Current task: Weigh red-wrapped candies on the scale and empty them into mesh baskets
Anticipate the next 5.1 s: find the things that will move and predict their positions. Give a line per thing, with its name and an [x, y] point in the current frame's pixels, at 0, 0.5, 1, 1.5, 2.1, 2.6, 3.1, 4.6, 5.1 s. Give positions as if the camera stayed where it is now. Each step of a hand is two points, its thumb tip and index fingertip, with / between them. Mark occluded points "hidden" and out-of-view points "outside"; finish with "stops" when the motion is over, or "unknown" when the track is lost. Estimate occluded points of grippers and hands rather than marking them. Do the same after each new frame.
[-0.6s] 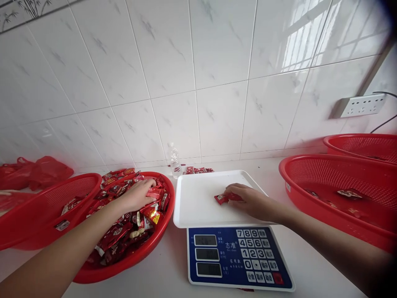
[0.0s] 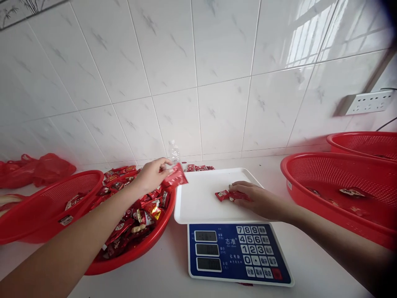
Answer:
bunch of red-wrapped candies: [238, 195] [241, 197] [237, 195] [232, 194] [239, 196] [228, 191] [217, 188] [222, 192] [233, 197]
large red and yellow candy packet: [176, 175] [206, 194] [206, 194] [206, 194] [206, 194] [206, 194] [201, 192] [214, 202] [214, 202]
small red and white candy: hidden [162, 192] [197, 188] [218, 183] [208, 179] stops
left hand: [172, 171]/[172, 168] [171, 198]/[173, 190] [198, 185]/[199, 175] [231, 185]/[223, 169] [200, 221]/[204, 208] [196, 218]/[200, 206] [193, 217]/[198, 205] [182, 213]/[186, 201] [195, 217]/[200, 207]
right hand: [233, 199]/[228, 194] [240, 202]/[230, 194] [241, 203]/[229, 191] [238, 198]/[227, 189] [245, 203]/[233, 194] [234, 206]/[222, 194] [213, 209]/[204, 195] [226, 202]/[222, 188] [274, 214]/[265, 203]

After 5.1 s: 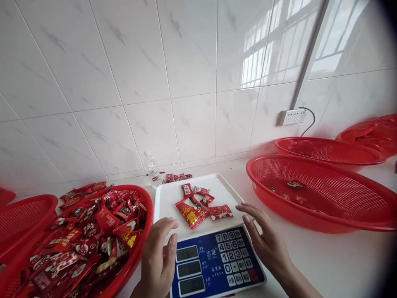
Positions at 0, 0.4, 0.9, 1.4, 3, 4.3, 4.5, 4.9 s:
bunch of red-wrapped candies: [211, 207] [211, 207] [211, 207] [210, 202] [189, 201] [38, 223] [5, 228] hidden
left hand: [173, 237]/[178, 225] [176, 239]/[183, 228] [207, 230]/[208, 210] [210, 214]/[196, 185] [199, 202]/[186, 201] unknown
right hand: [244, 217]/[237, 207] [238, 225]/[231, 219] [233, 226]/[226, 215] [217, 201]/[209, 194] [210, 224]/[193, 220] [206, 206]/[200, 198] [205, 208]/[199, 200] [207, 212]/[198, 202]

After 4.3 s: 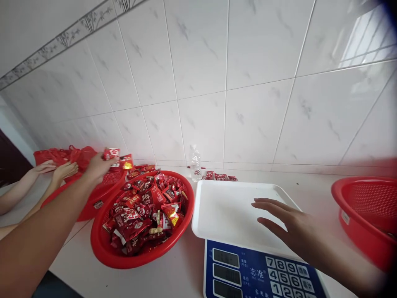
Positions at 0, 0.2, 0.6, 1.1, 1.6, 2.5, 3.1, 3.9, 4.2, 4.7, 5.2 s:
bunch of red-wrapped candies: [119, 182] [105, 179] hidden hidden hidden hidden hidden hidden hidden hidden hidden
handful of red and dark candies: hidden hidden hidden [178, 190] [240, 217] [259, 219] [263, 219] [263, 209] [262, 210] [259, 208] [258, 209]
large red and yellow candy packet: [172, 214] [172, 214] [172, 214] [172, 214] hidden hidden [176, 198] [240, 215] [240, 214] [234, 217] [234, 217]
small orange-red candy: hidden hidden hidden hidden [226, 203] [234, 200] stops
right hand: [259, 217]/[250, 206] [257, 220]/[248, 207] [260, 225]/[248, 209] [263, 226]/[249, 210] [270, 222]/[257, 205] [260, 227]/[246, 215] [266, 229]/[251, 212] [283, 219]/[270, 203] [281, 224]/[264, 212] [279, 219]/[263, 207] [270, 209]/[261, 197]

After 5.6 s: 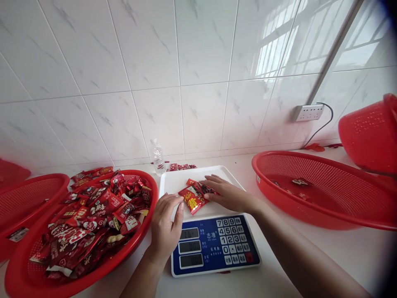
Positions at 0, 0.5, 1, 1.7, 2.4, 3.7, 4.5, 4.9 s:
handful of red and dark candies: [203, 190] [202, 190] [209, 190] [208, 193] [204, 192] [212, 196] stops
red mesh basket: [321, 189] [321, 189] [321, 189] [321, 189] [321, 189] [321, 189] [344, 181] [332, 185]
right hand: [202, 196]/[197, 183] [204, 197]/[198, 179] [220, 198]/[211, 190] [214, 202]/[206, 192] [215, 194]/[205, 187] [229, 179]/[227, 165] [307, 204]/[305, 206] [304, 203]/[303, 208]

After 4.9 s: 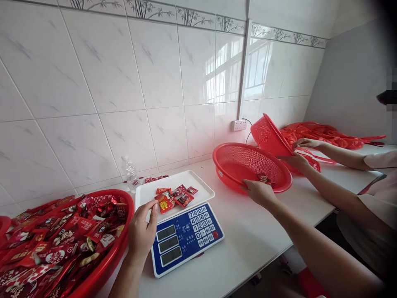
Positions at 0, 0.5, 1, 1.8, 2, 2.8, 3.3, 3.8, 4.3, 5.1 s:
handful of red and dark candies: [183, 195] [183, 195] [179, 196] [169, 194] [174, 189] stops
small red and black candy: hidden hidden hidden hidden hidden hidden [158, 199] [158, 201] [156, 201] [173, 208]
left hand: [156, 207]/[158, 202] [156, 208]/[158, 202] [155, 207]/[158, 202] [154, 207]/[157, 202] [154, 207]/[158, 202] [160, 209]/[161, 200] [152, 206]/[153, 202] [152, 206]/[152, 202] [152, 206]/[151, 202] [165, 212]/[170, 204]
right hand: [243, 185]/[244, 189] [266, 181]/[265, 181] [177, 199]/[176, 188] [166, 206]/[159, 191] [175, 199]/[170, 187] [176, 185]/[172, 184] [172, 186]/[169, 181] [175, 186]/[174, 182] [178, 185]/[178, 181] [174, 210]/[169, 204]

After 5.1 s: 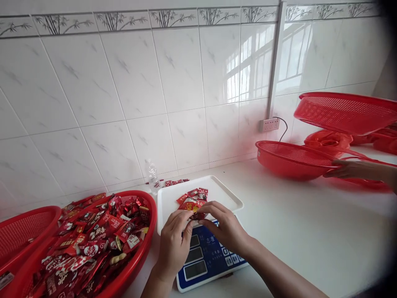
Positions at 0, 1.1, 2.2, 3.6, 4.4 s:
handful of red and dark candies: [197, 195] [197, 195] [192, 194] [210, 184] hidden
large red and yellow candy packet: [191, 206] [191, 206] [191, 206] [217, 191] hidden
left hand: [190, 219]/[194, 211] [195, 221]/[199, 217] [176, 211]/[178, 209] [180, 214]/[181, 212] [181, 215]/[182, 212]
right hand: [200, 218]/[193, 211] [212, 218]/[209, 219] [186, 199]/[185, 186] [205, 185]/[210, 186] unknown

